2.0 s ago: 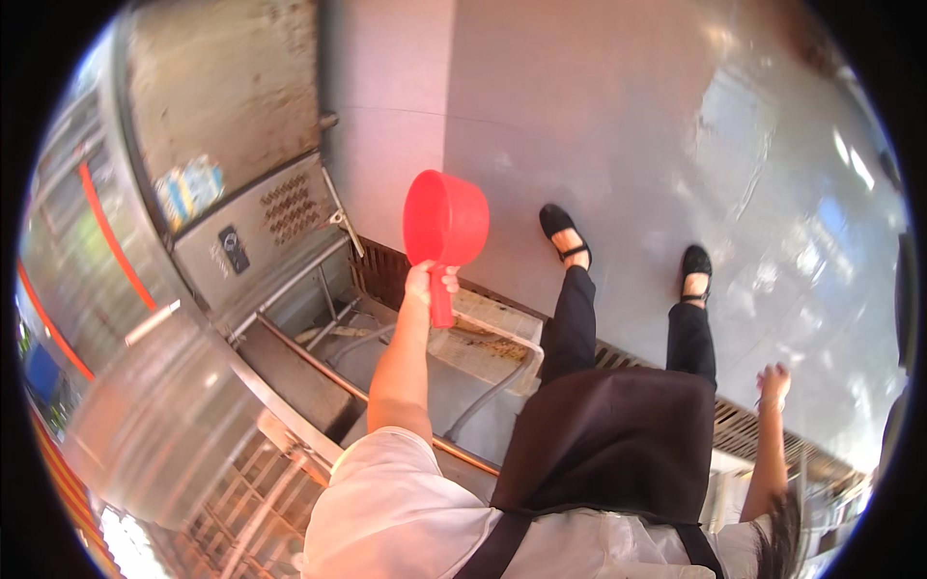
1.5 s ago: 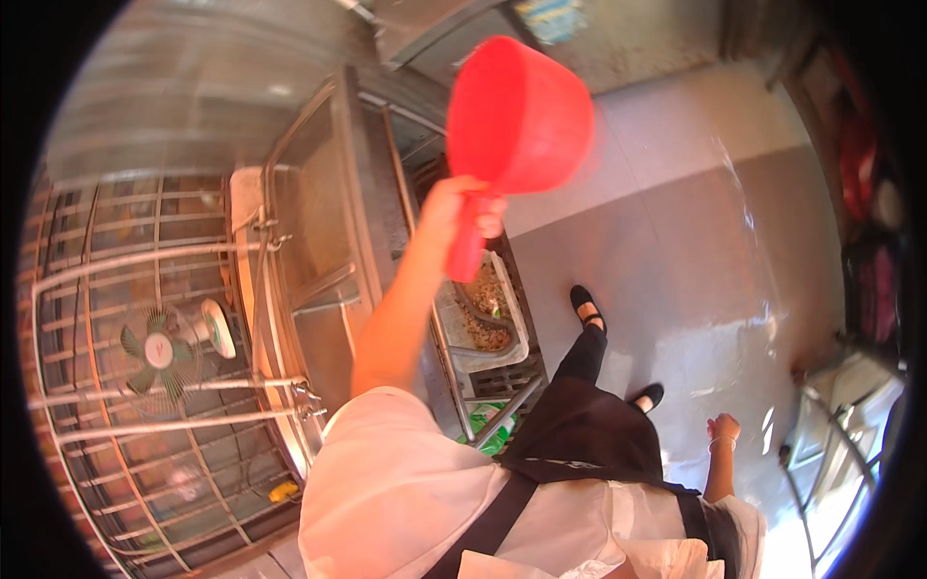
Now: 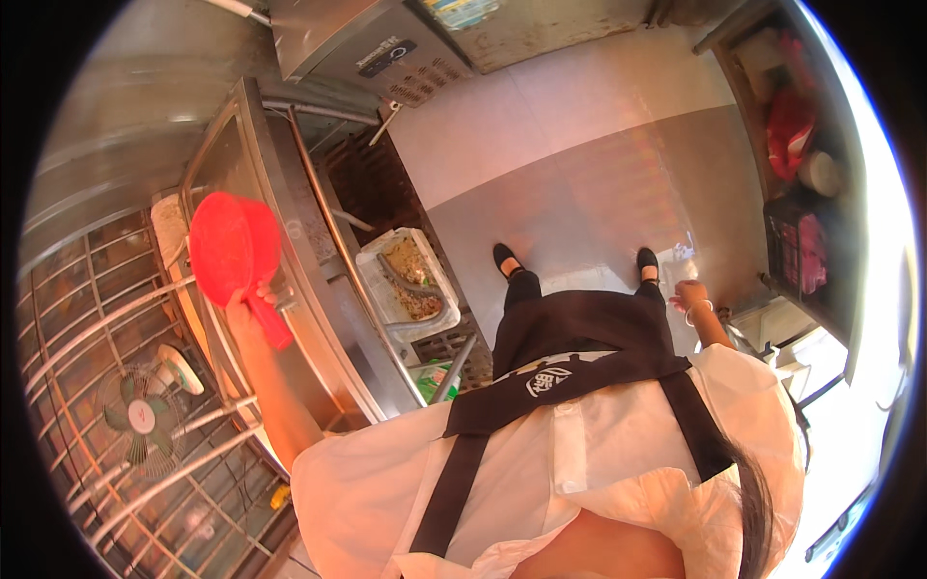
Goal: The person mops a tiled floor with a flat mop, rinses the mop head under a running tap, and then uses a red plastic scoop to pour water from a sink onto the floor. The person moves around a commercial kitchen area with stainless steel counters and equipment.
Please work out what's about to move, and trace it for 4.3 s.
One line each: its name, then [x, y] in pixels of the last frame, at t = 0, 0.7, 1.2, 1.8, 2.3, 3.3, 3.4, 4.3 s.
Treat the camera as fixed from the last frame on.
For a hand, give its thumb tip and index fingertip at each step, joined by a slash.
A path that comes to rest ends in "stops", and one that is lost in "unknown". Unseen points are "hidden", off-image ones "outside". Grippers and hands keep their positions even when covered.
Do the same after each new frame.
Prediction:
red plastic scoop: [236, 253] [770, 210] [504, 168] [477, 163] [260, 187] [254, 264] [246, 271] [495, 123]
left hand: [250, 284]/[259, 278] [752, 230]/[752, 230] [506, 192]/[514, 187] [476, 190]/[489, 190] [278, 214]/[289, 209] [251, 264]/[256, 256] [245, 272]/[250, 264] [516, 141]/[519, 141]
right hand: [678, 285]/[677, 282] [739, 366]/[738, 369] [727, 311]/[726, 309] [706, 266]/[705, 262] [640, 191]/[640, 193] [480, 97]/[486, 100] [499, 92]/[504, 95] [536, 84]/[524, 101]

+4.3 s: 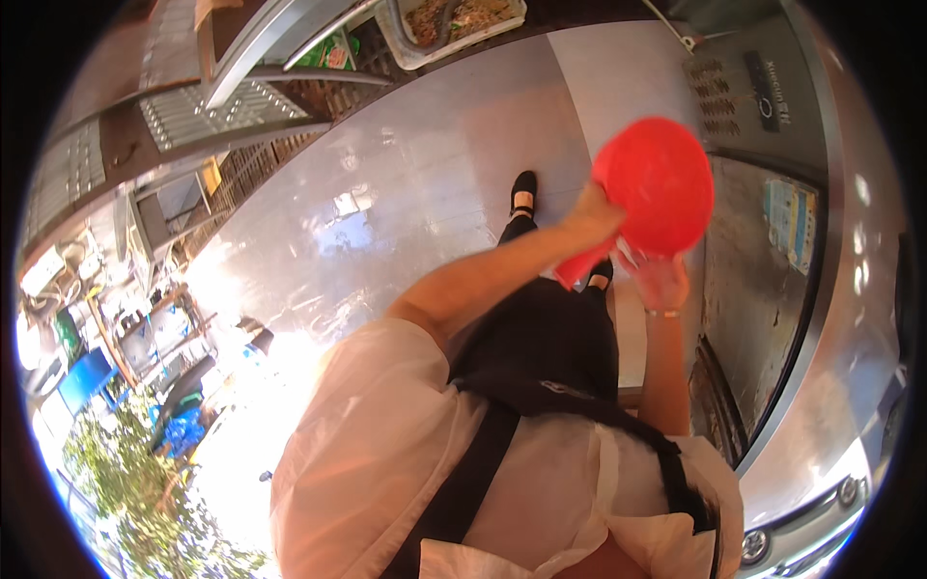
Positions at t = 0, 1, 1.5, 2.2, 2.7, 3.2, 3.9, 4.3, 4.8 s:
red plastic scoop: [649, 191] [440, 250] [386, 280] hidden hidden hidden [247, 29] [464, 315] [673, 319]
left hand: [621, 209]/[620, 210] [447, 266]/[455, 266] [385, 305]/[395, 308] unknown
right hand: [679, 256]/[664, 225] [449, 257]/[467, 239] [637, 269]/[644, 268] outside outside outside unknown

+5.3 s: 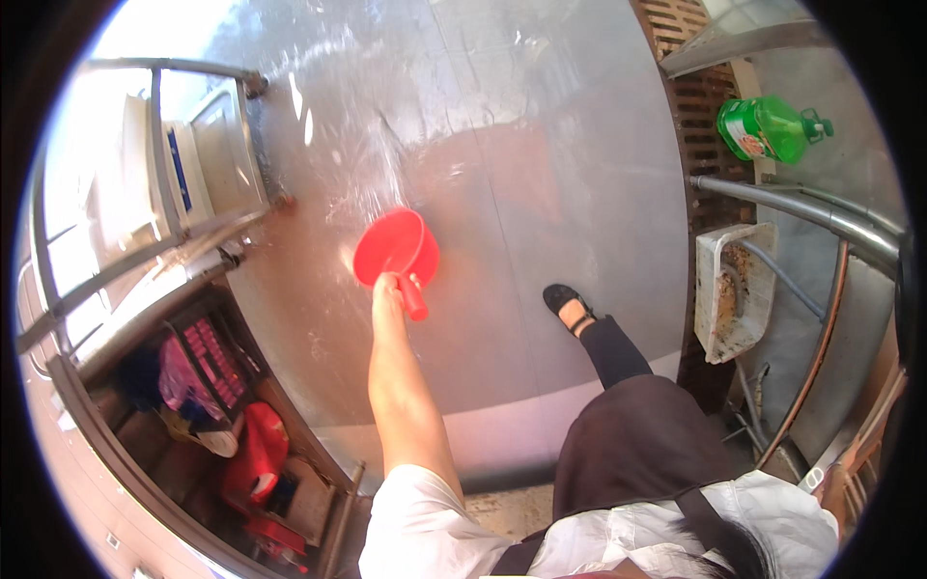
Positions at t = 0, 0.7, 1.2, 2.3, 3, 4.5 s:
red plastic scoop: [397, 253] [553, 467] [842, 513] [807, 502] [842, 468] hidden
left hand: [381, 256]/[384, 249] [542, 507]/[546, 497] unknown
right hand: [711, 353]/[705, 353] [849, 418]/[842, 417] [798, 502]/[811, 496] [764, 527]/[770, 521] [784, 509]/[783, 509] unknown

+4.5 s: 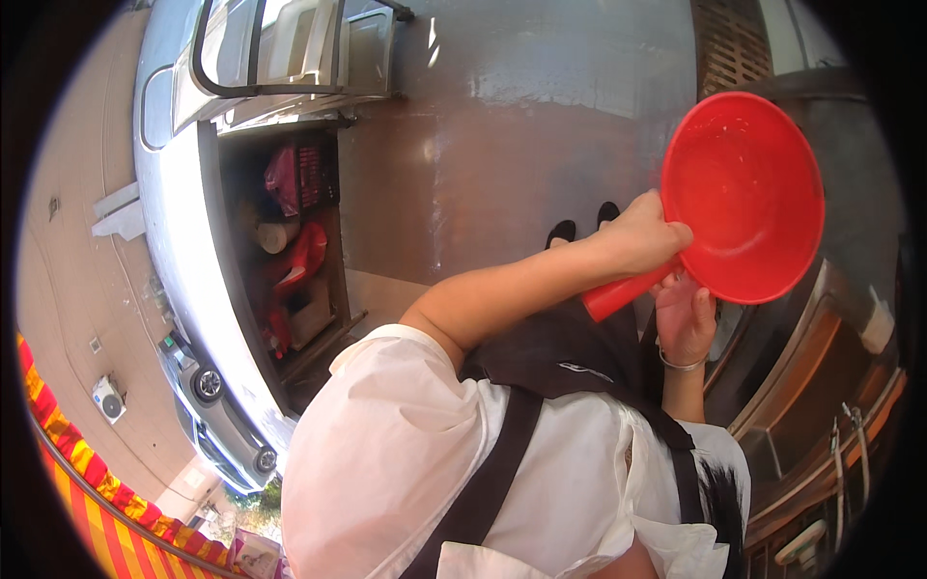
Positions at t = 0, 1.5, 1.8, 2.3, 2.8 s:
red plastic scoop: [736, 201] [665, 493] [685, 511] [704, 470] [646, 349]
left hand: [685, 236]/[691, 232] [506, 307]/[503, 289] [516, 284]/[513, 261] [386, 146]/[390, 131] [209, 77]/[190, 77]
right hand: [709, 289]/[693, 247] [660, 507]/[658, 498] [663, 520]/[666, 506] [672, 491]/[675, 465] [627, 369]/[629, 362]

